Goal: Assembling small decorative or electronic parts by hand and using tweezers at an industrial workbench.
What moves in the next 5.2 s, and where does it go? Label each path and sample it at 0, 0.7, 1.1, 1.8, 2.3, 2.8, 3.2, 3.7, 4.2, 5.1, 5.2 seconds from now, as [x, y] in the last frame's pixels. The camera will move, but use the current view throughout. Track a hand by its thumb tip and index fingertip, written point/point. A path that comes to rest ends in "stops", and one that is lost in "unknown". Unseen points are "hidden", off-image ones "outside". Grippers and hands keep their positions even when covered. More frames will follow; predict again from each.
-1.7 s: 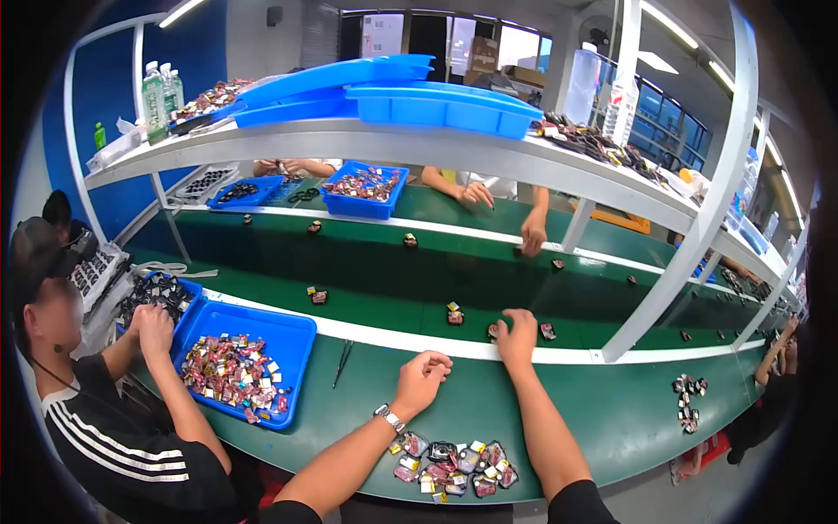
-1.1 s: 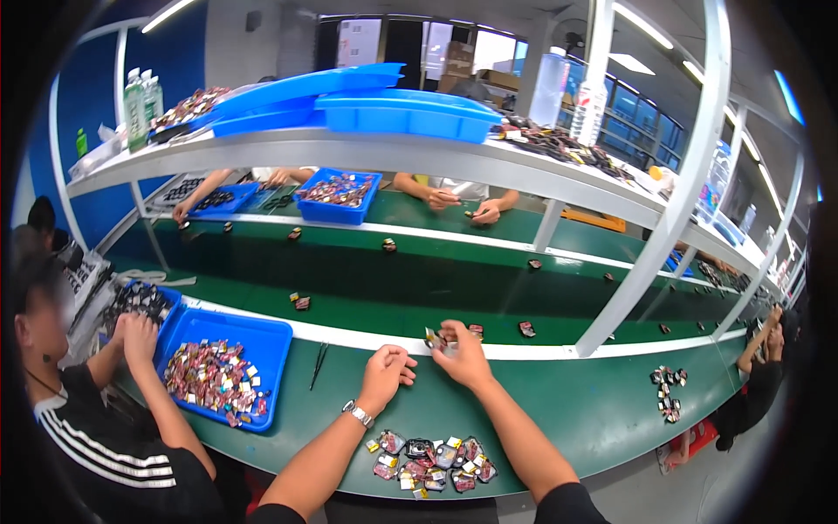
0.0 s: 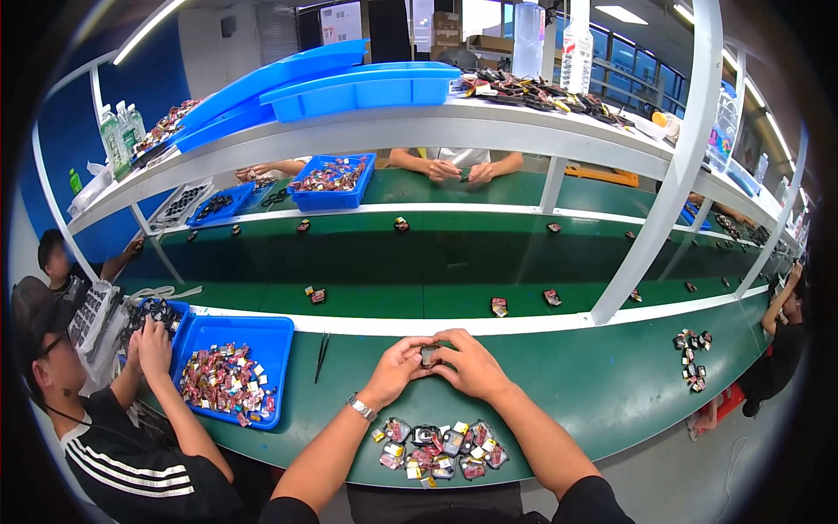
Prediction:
small black watch case with circuit board and battery: [429, 355] [430, 358] [429, 358] [426, 355] [425, 352] [424, 357] [425, 359] [431, 360] [445, 325] [487, 295] [487, 295]
small black watch case with circuit board and battery: [316, 295] [316, 295] [316, 295] [316, 295] [316, 295] [316, 295] [316, 295] [316, 295] [316, 295] [415, 332] [423, 356]
left hand: [422, 356]/[430, 342] [425, 361]/[433, 346] [418, 356]/[430, 345] [415, 354]/[421, 343] [415, 351]/[422, 339] [417, 352]/[425, 341] [420, 353]/[425, 346] [425, 357]/[430, 346] [413, 345]/[410, 331] [388, 326]/[385, 323] [393, 330]/[395, 327]
right hand: [437, 370]/[438, 361] [433, 367]/[432, 361] [431, 365]/[429, 357] [427, 365]/[422, 354] [431, 356]/[430, 346] [431, 358]/[430, 347] [429, 358]/[429, 351] [434, 354]/[436, 345] [447, 317]/[451, 311] [429, 337]/[429, 319] [437, 361]/[431, 339]

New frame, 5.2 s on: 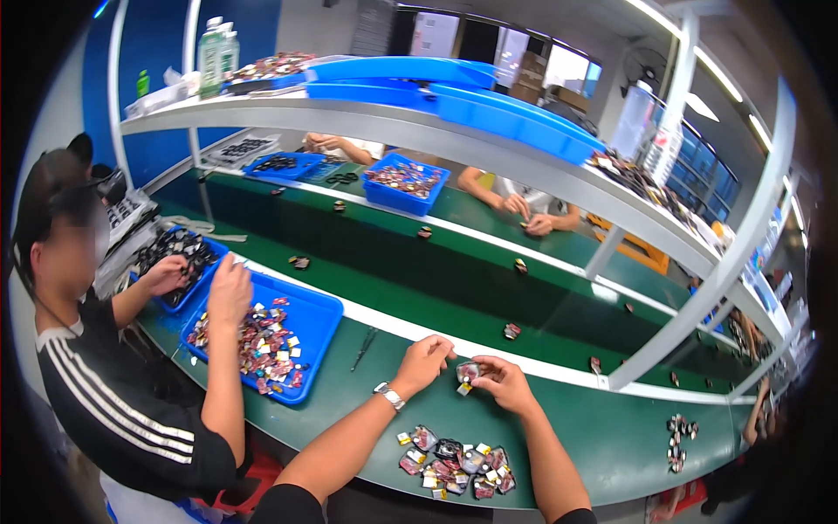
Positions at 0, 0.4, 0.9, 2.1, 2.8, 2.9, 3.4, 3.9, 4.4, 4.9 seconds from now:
small black watch case with circuit board and battery: [467, 375] [519, 385] [507, 381] [484, 378] [484, 374] [484, 374] [478, 375] [476, 372] [474, 371] [466, 372]
left hand: [442, 343]/[442, 341] [465, 373]/[472, 369] [457, 377]/[465, 364] [457, 372]/[463, 365] stops
right hand: [472, 383]/[472, 362] [481, 386]/[479, 361] [468, 386]/[468, 379] [464, 385]/[463, 375] [466, 382]/[465, 372] [467, 382]/[465, 373] [468, 383]/[466, 373] [466, 383]/[463, 373] [466, 383]/[464, 373] [472, 379]/[472, 368]

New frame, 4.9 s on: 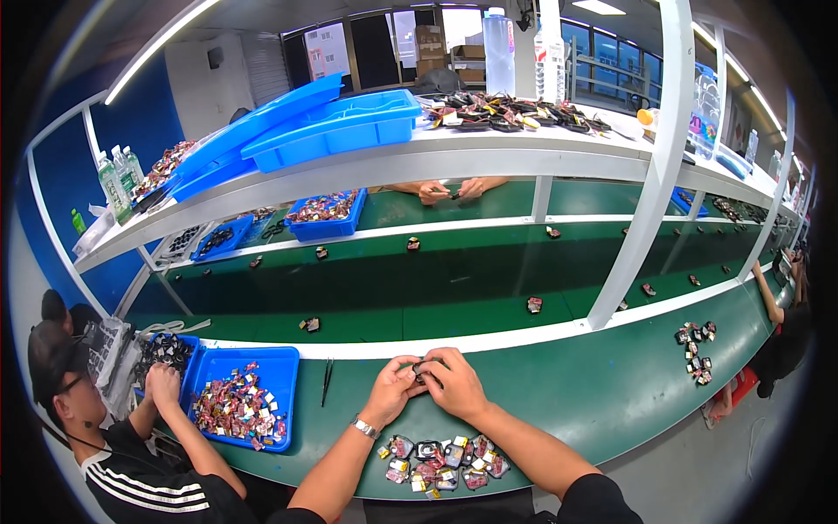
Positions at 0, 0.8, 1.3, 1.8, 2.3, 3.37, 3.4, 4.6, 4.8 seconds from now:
small black watch case with circuit board and battery: [420, 372] [422, 372] [427, 376] [464, 319] [490, 313] stops
small black watch case with circuit board and battery: [310, 325] [310, 325] [310, 325] [310, 325] [310, 325] [414, 390] [412, 389] [421, 385] [418, 386]
right hand: [429, 376]/[423, 367] [426, 375]/[425, 367] [429, 373]/[429, 363] [459, 314]/[463, 310] [351, 332]/[369, 311] [442, 386]/[423, 359] [441, 385]/[423, 360] [432, 384]/[430, 379] [432, 384]/[430, 378]

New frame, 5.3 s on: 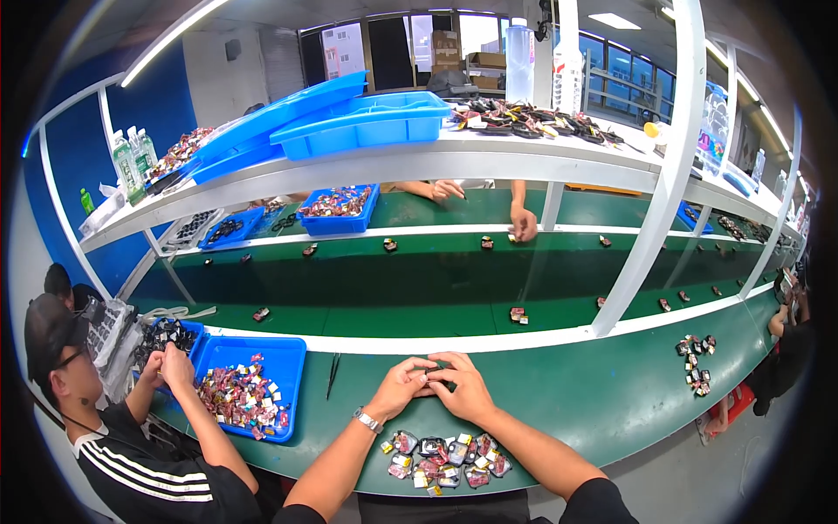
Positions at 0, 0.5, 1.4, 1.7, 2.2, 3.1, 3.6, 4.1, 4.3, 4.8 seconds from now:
small black watch case with circuit board and battery: [431, 375] [434, 372] [430, 374] [431, 374] [433, 379] [483, 332] [505, 310] stops
small black watch case with circuit board and battery: [261, 314] [261, 314] [261, 314] [261, 314] [261, 314] [261, 314] [222, 315] [356, 328] [399, 365] [416, 359]
left hand: [426, 375]/[432, 365] [426, 376]/[432, 365] [426, 373]/[433, 363] [426, 372]/[434, 363] [427, 372]/[432, 365] [441, 380]/[443, 378] [456, 387]/[456, 388] [423, 361]/[432, 354] [431, 366]/[445, 358] [422, 369]/[429, 360]
right hand: [434, 383]/[429, 375] [436, 383]/[430, 375] [437, 378]/[436, 368] [437, 376]/[437, 369] [437, 374]/[439, 364] [407, 294]/[409, 279] [307, 330]/[304, 313] [420, 345]/[427, 322] [436, 375]/[441, 355] [440, 377]/[433, 359]

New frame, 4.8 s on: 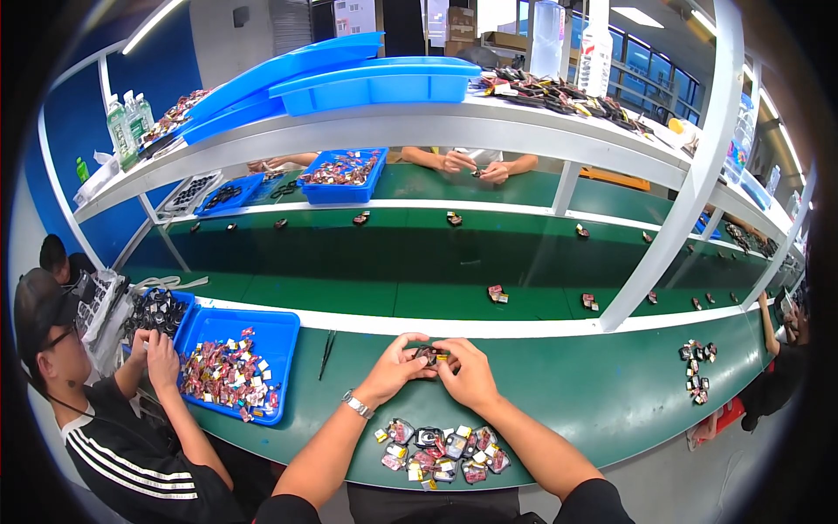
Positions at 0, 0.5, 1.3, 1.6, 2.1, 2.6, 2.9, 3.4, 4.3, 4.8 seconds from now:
right hand: [442, 362]/[436, 343] [446, 365]/[430, 348] [438, 365]/[437, 358] [435, 369]/[435, 362] [432, 369]/[429, 360] [432, 369]/[427, 356] [433, 365]/[429, 354] [432, 362]/[433, 354] [435, 356]/[437, 347] [447, 338]/[448, 330]

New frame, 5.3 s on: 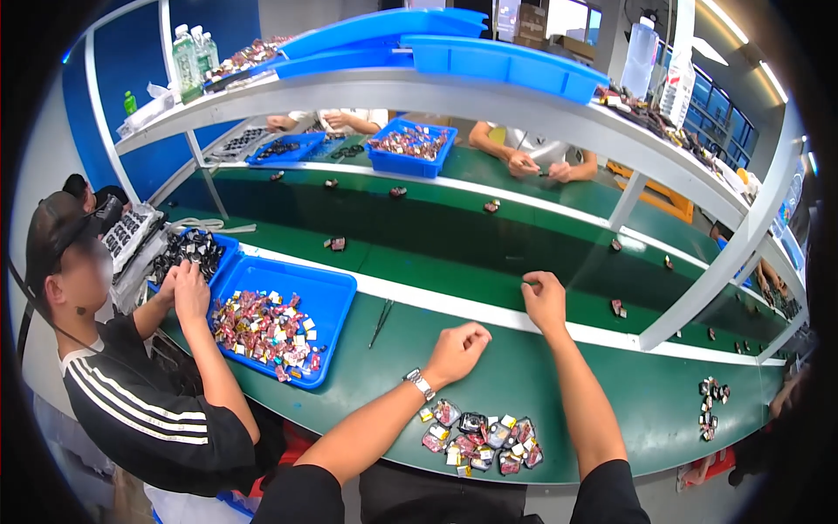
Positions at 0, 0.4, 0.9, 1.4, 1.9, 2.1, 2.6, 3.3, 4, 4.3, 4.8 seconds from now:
small black watch case with circuit board and battery: [534, 286] [550, 298] stops
small black watch case with circuit board and battery: [498, 435] [498, 435] [496, 432] [499, 329] [490, 339] [490, 345] stops
right hand: [528, 286]/[530, 280] [510, 418]/[511, 399] [496, 433]/[495, 419] [499, 335]/[506, 331] [506, 346]/[500, 328] [495, 358]/[494, 347] [496, 352]/[496, 345] [496, 351]/[490, 347] [495, 354]/[494, 347] stops

